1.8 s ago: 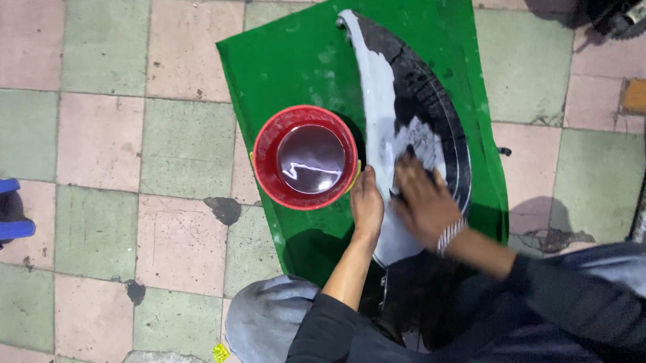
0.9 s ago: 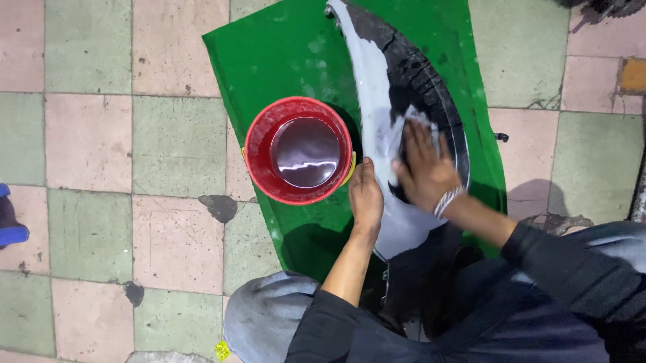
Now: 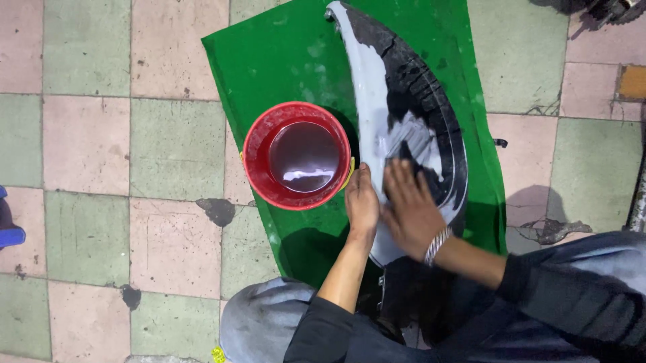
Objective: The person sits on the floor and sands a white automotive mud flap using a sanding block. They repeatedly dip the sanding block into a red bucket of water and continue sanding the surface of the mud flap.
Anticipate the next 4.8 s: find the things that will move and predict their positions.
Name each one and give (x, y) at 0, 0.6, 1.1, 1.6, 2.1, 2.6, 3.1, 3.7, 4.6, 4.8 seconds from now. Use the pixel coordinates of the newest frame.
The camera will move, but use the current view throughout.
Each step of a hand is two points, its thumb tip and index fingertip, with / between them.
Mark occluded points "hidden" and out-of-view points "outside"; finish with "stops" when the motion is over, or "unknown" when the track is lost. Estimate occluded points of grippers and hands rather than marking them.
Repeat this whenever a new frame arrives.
dark sanding block: (403, 156) (421, 142) (407, 151) (405, 154) (414, 137) (416, 135) (407, 159) (416, 130) (412, 158) (421, 130)
right hand: (379, 204)/(389, 164) (408, 160)/(424, 131) (384, 201)/(393, 162) (381, 200)/(386, 162) (394, 171)/(408, 136) (393, 171)/(412, 136) (383, 204)/(401, 162) (395, 167)/(414, 132) (383, 208)/(400, 167) (398, 169)/(418, 135)

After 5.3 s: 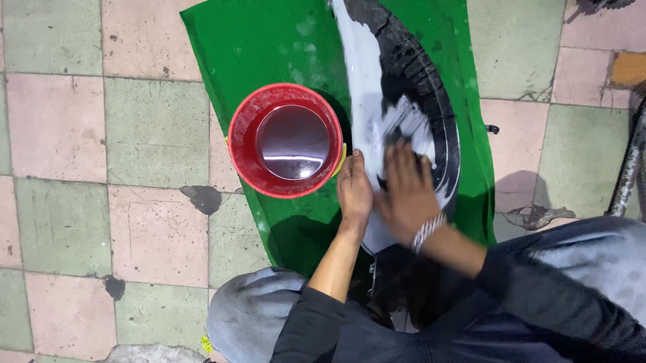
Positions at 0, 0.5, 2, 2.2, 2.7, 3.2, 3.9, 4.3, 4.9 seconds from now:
dark sanding block: (396, 142) (391, 152) hidden hidden (303, 107) (382, 183) (382, 174) (379, 155) (370, 169)
white and black mud flap: (404, 139) (403, 140) (393, 116) (395, 105) (386, 138) (389, 145) stops
left hand: (356, 150)/(369, 163) (354, 151)/(366, 160) (371, 146)/(373, 148) (374, 140)/(373, 140) (344, 140)/(346, 145) (344, 181)/(337, 186) (361, 234)/(330, 205) (365, 229)/(333, 206) (363, 227)/(333, 204)
right hand: (373, 191)/(387, 148) (376, 199)/(383, 157) (288, 122)/(295, 123) (291, 121)/(295, 122) (309, 117)/(303, 107) (398, 196)/(380, 188) (403, 182)/(381, 173) (399, 162)/(380, 151) (386, 174)/(373, 167)

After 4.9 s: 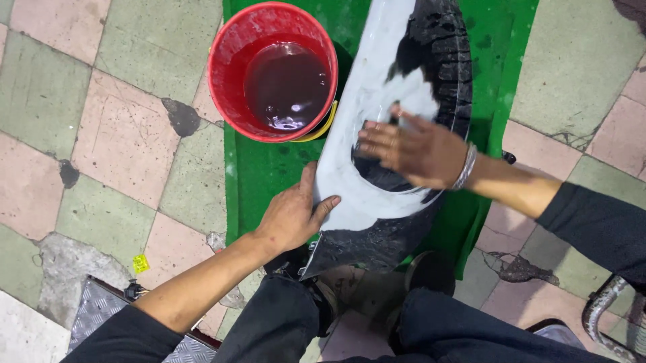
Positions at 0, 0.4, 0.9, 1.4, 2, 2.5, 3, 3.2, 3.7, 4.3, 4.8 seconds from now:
dark sanding block: (365, 142) (394, 92) (372, 135) (380, 116) (399, 104) (382, 132) (408, 95) (390, 119) (385, 124) (402, 104) (388, 130)
right hand: (382, 154)/(370, 140) (396, 131)/(386, 118) (388, 147)/(370, 129) (394, 137)/(376, 116) (402, 132)/(390, 111) (397, 152)/(381, 133) (409, 126)/(400, 104) (404, 140)/(390, 123) (399, 144)/(388, 125) (408, 129)/(399, 109) (403, 149)/(388, 129)

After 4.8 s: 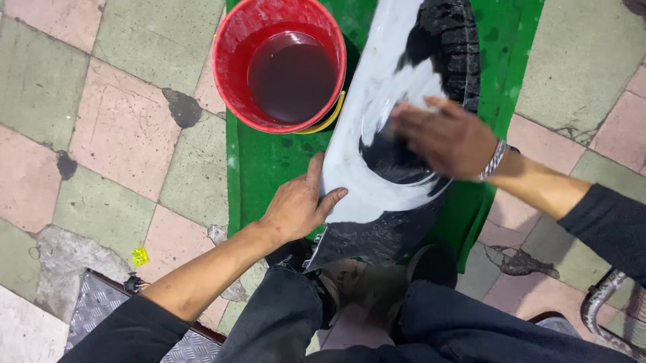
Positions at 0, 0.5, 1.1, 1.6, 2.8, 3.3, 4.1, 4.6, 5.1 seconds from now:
dark sanding block: (395, 121) (413, 90) (415, 84) (383, 127) (411, 85) (395, 131) (413, 101) (388, 143) (409, 107)
right hand: (410, 141)/(395, 120) (418, 117)/(409, 95) (418, 115)/(405, 90) (399, 143)/(383, 126) (415, 114)/(405, 92) (408, 146)/(395, 125) (419, 129)/(406, 108) (413, 169)/(396, 141) (421, 133)/(409, 114)

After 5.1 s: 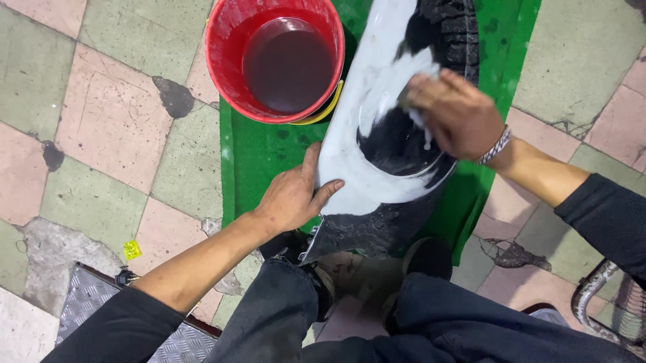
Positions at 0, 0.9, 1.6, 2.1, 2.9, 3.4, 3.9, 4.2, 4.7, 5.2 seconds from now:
dark sanding block: (409, 95) (383, 130) (381, 133) (395, 96) (368, 132) (386, 91) (368, 136) (369, 139) (391, 88) (374, 129)
right hand: (421, 122)/(409, 102) (401, 157)/(383, 128) (398, 147)/(387, 128) (401, 127)/(394, 113) (381, 145)/(374, 131) (394, 119)/(383, 98) (386, 145)/(377, 131) (383, 159)/(370, 138) (395, 118)/(385, 97) (391, 143)/(381, 128)

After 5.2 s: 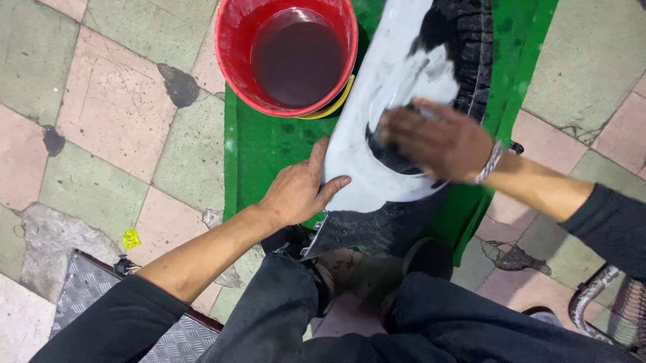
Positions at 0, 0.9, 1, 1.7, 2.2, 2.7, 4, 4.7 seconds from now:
dark sanding block: (384, 129) (400, 116) (386, 132) (388, 123) (421, 85) (398, 137) hidden (409, 87)
white and black mud flap: (415, 107) (414, 105) (413, 107) (412, 107) (415, 103) (411, 94) (385, 138) (393, 98)
left hand: (345, 183)/(329, 143) (343, 182)/(327, 143) (342, 181)/(327, 142) (342, 181)/(327, 142) (343, 183)/(328, 143) (344, 182)/(325, 143) (367, 176)/(352, 139) (354, 183)/(343, 146)
right hand: (400, 144)/(391, 128) (408, 137)/(400, 119) (405, 151)/(397, 137) (409, 147)/(395, 129) (429, 115)/(419, 96) (417, 165)/(399, 140) (427, 132)/(410, 117) (418, 118)/(407, 106)

